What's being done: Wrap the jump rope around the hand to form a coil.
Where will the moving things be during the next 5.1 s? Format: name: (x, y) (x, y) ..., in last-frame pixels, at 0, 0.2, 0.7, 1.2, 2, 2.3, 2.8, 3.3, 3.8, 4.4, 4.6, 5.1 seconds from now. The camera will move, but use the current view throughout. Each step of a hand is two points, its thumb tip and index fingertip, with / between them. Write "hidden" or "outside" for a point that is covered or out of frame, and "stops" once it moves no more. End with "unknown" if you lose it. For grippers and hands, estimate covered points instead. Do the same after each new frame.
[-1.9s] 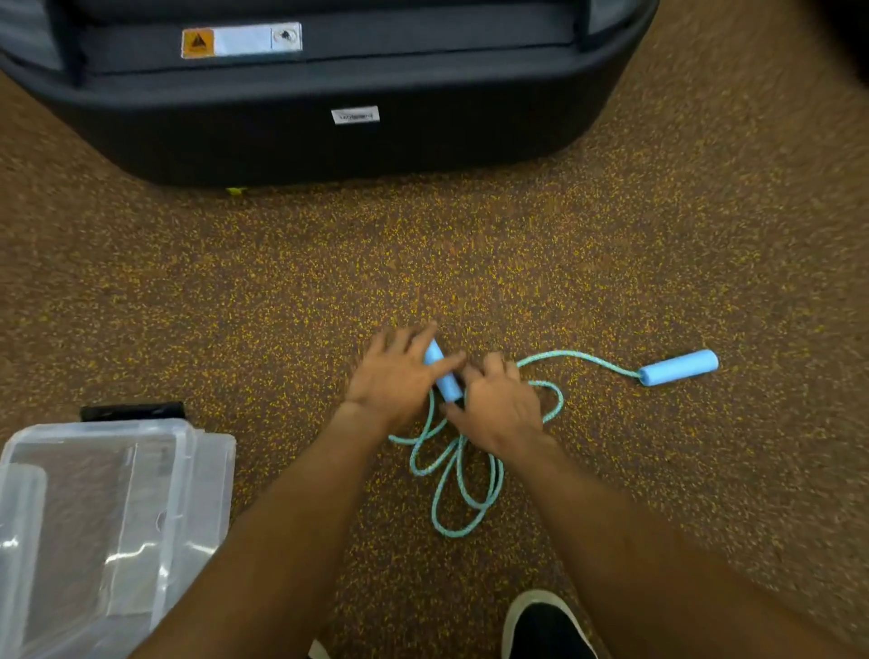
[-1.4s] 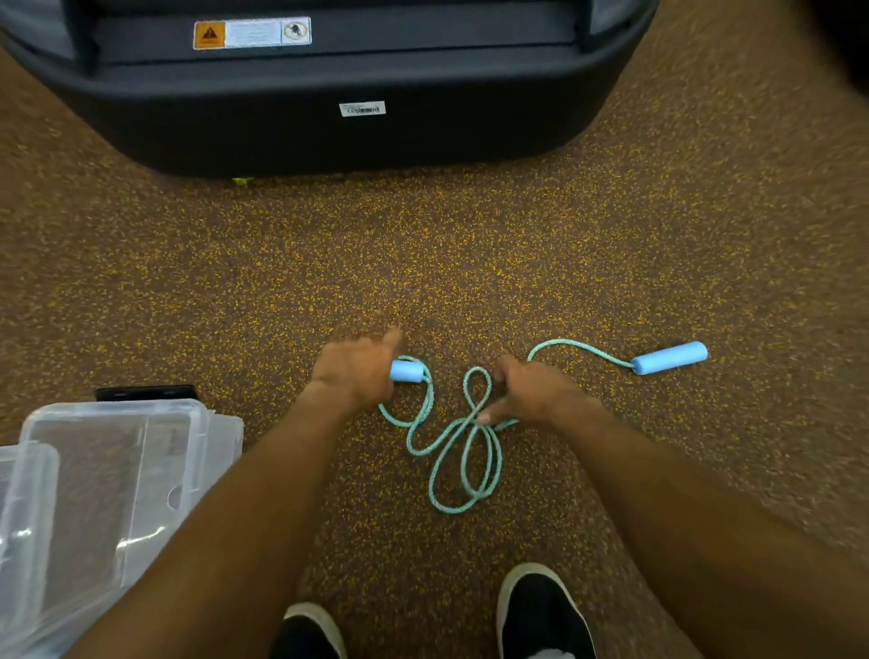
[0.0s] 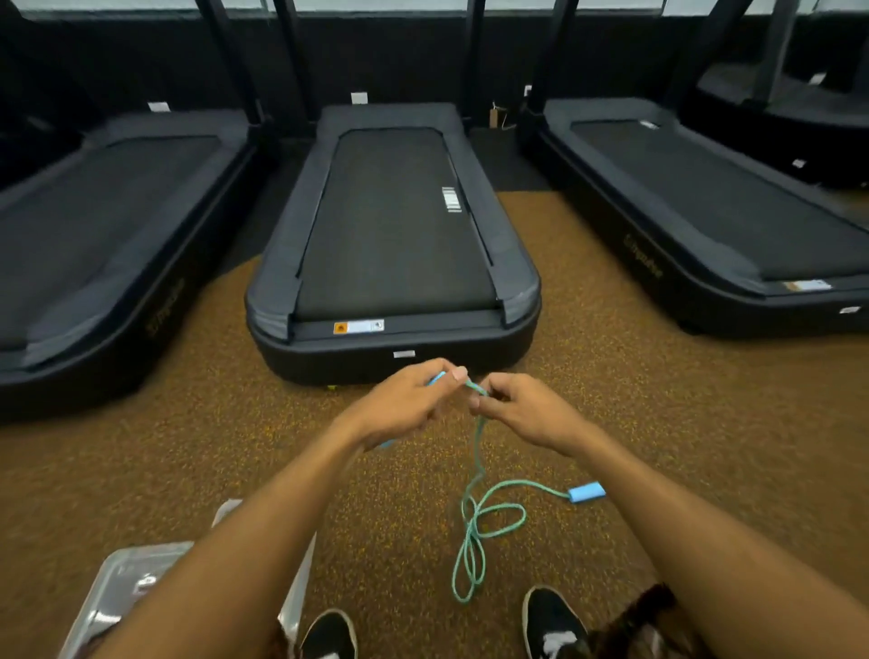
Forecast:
green jump rope with blue handles: (477, 476) (505, 426) (491, 449) (484, 450) (441, 401) (448, 394) (465, 381) (443, 407) (451, 416) (454, 418) (453, 417) (451, 407)
left hand: (466, 373)/(467, 390) (423, 349)/(436, 361) (438, 344)/(451, 363) (418, 338)/(434, 351) (420, 337)/(438, 351) (420, 335)/(431, 352) (340, 305)/(357, 307) (440, 358)/(453, 375) (452, 368)/(466, 380) (456, 358)/(474, 372) (451, 356)/(467, 368) (439, 332)/(474, 321)
right hand: (467, 400)/(477, 412) (478, 360)/(485, 369) (477, 347)/(479, 357) (467, 355)/(467, 360) (439, 397)/(433, 400) (438, 409)/(440, 402) (477, 392)/(481, 410) (447, 387)/(439, 394) (461, 353)/(459, 379) (459, 356)/(459, 368) (453, 353)/(449, 367) (461, 358)/(446, 380)

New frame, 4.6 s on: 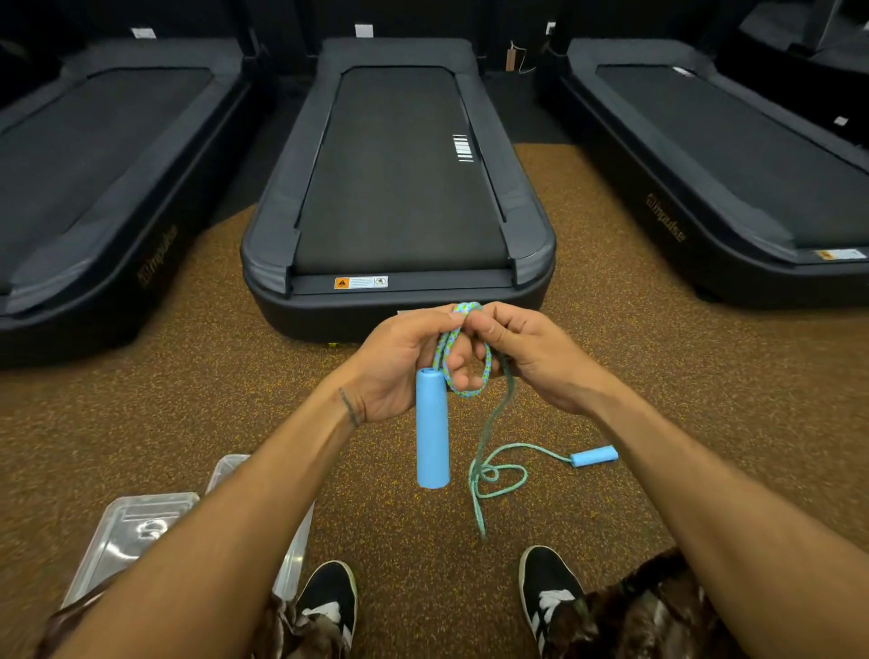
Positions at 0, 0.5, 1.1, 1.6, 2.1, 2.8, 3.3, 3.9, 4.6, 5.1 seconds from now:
green jump rope with blue handles: (468, 391) (465, 379) (435, 354) (443, 384) (446, 381) (447, 382) (446, 344) (442, 330) (454, 441) (468, 449)
left hand: (467, 321)/(484, 336) (454, 293)/(494, 282) (406, 269)/(437, 260) (442, 310)/(462, 306) (468, 336)/(487, 353) (463, 324)/(502, 339) (451, 273)/(495, 280) (427, 248)/(463, 229) (477, 390)/(489, 344) (476, 396)/(514, 389)
right hand: (468, 318)/(463, 333) (475, 323)/(457, 347) (444, 368)/(438, 391) (452, 397)/(463, 403) (459, 356)/(471, 355) (478, 314)/(473, 329) (469, 296)/(457, 316) (442, 367)/(441, 398) (459, 430)/(473, 441) (471, 402)/(478, 392)

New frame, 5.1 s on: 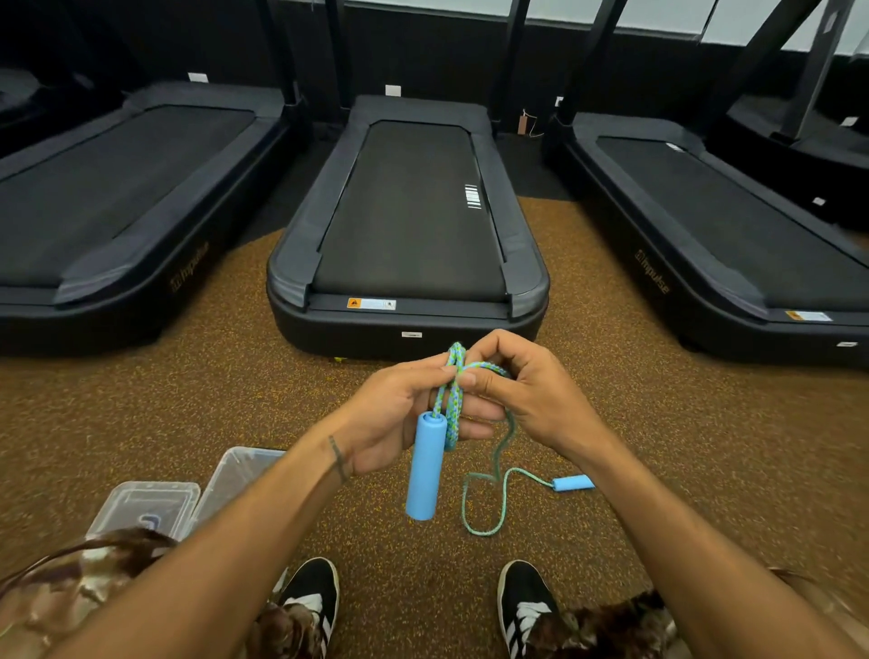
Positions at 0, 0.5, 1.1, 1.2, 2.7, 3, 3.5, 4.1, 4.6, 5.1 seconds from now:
green jump rope with blue handles: (454, 414) (448, 415) (445, 421) (447, 421) (435, 366) (435, 380) (439, 410) stops
left hand: (463, 373)/(493, 374) (457, 366)/(487, 374) (467, 360)/(497, 377) (470, 363)/(500, 372) (427, 298)/(452, 306) (436, 333)/(458, 328) (452, 364)/(467, 348) (448, 366)/(458, 351) (456, 379)/(480, 395) (453, 367)/(495, 379)
right hand: (458, 375)/(465, 371) (457, 352)/(464, 349) (474, 334)/(468, 347) (478, 338)/(470, 353) (453, 396)/(447, 421) (438, 413)/(443, 438) (442, 398)/(448, 402) (454, 384)/(450, 381) (459, 366)/(460, 362) (463, 365)/(454, 366)

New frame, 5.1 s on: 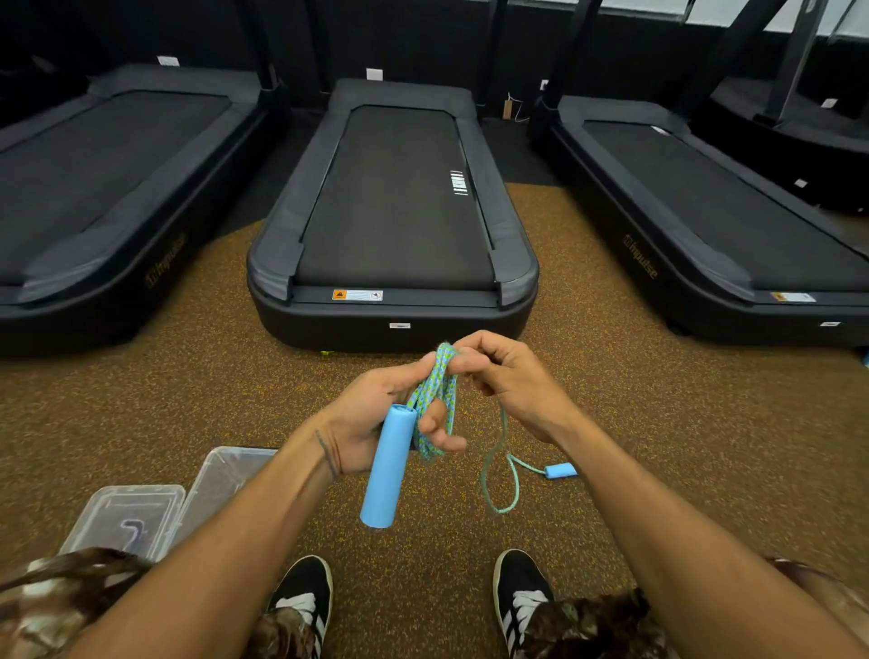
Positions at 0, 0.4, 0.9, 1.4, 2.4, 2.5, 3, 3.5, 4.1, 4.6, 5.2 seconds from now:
green jump rope with blue handles: (430, 410) (429, 397) (426, 384) (419, 394) (429, 432) (428, 432) (432, 420) (428, 382) (416, 383) (422, 395) (426, 428)
left hand: (442, 360)/(487, 371) (431, 344)/(472, 340) (423, 328)/(453, 315) (428, 357)/(448, 336) (452, 402)/(486, 423) (451, 400)/(486, 424) (443, 375)/(485, 392) (415, 319)/(451, 313) (440, 356)/(433, 313) (436, 374)/(453, 349) (450, 394)/(472, 404)
right hand: (453, 357)/(443, 358) (446, 387)/(435, 402) (431, 428)/(430, 450) (427, 425)/(432, 434) (444, 369)/(454, 359) (446, 364)/(455, 356) (454, 347)/(449, 380) (442, 403)/(427, 416) (429, 439)/(442, 453) (430, 407)/(436, 409) (438, 387)/(451, 374)

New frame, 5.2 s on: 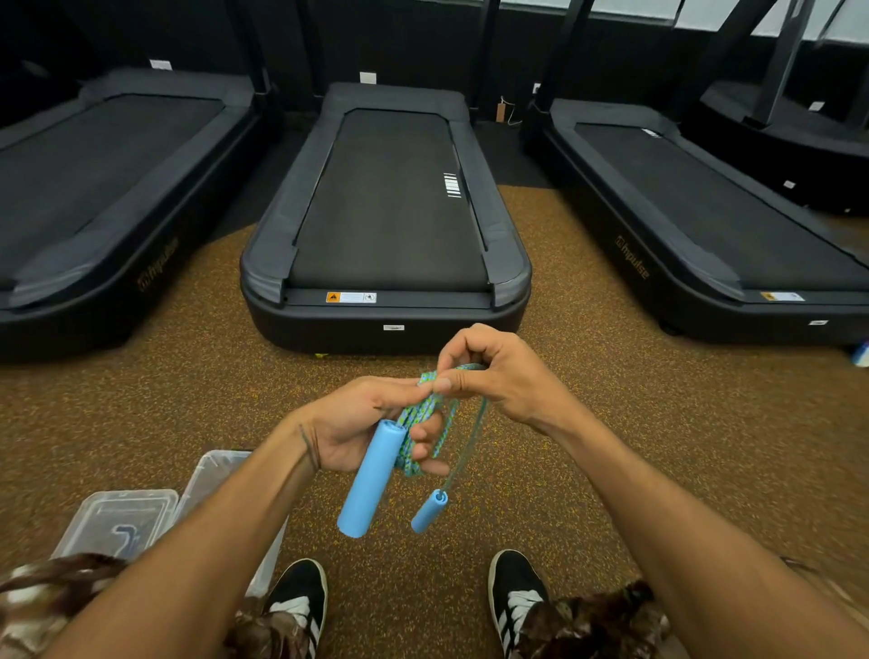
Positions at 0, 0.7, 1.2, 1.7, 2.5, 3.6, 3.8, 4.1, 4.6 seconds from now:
green jump rope with blue handles: (417, 428) (426, 401) (420, 387) (409, 388) (414, 435) (439, 416) stops
left hand: (440, 394)/(462, 403) (427, 344)/(450, 359) (419, 330)/(456, 324) (416, 343)/(433, 323) (443, 395)/(450, 421) (434, 417)/(449, 399) (433, 421)/(451, 407) (441, 398)/(451, 399) (439, 403)/(446, 407)
right hand: (428, 387)/(441, 374) (445, 356)/(436, 382) (432, 388)/(416, 398) (415, 438)/(422, 465) (420, 429)/(438, 388) (440, 388)/(444, 391) (443, 393)/(452, 399) (446, 375)/(441, 395) (452, 382)/(440, 400)

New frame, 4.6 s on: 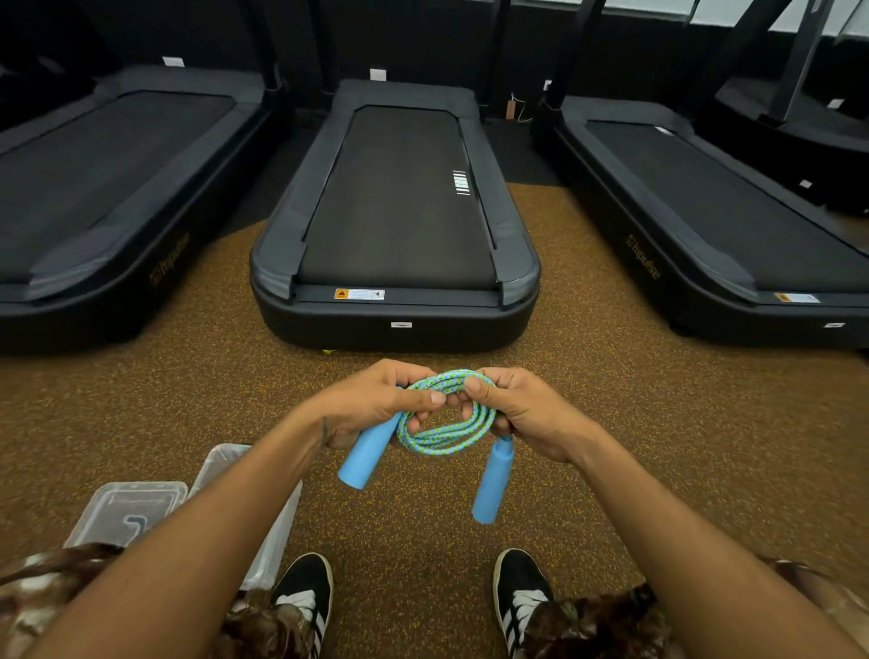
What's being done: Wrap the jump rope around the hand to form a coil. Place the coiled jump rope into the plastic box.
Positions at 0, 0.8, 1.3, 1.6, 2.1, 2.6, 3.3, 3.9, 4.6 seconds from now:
green jump rope with blue handles: (445, 416) (453, 399) (459, 388) (460, 395) (460, 393) (455, 389) (299, 353) (246, 395) (219, 473)
left hand: (448, 400)/(454, 404) (451, 383)/(464, 381) (456, 359)/(465, 360) (463, 374)/(466, 373) (464, 382)/(469, 371) (459, 398)/(450, 363) (295, 337)/(291, 328) (226, 378)/(232, 376) (204, 466)/(198, 462)
right hand: (461, 379)/(448, 397) (469, 348)/(453, 378) (475, 358)/(456, 366) (476, 363)/(463, 379) (482, 345)/(467, 368) (478, 338)/(459, 341) (314, 356)/(298, 323) (254, 394)/(240, 369) (226, 456)/(224, 442)

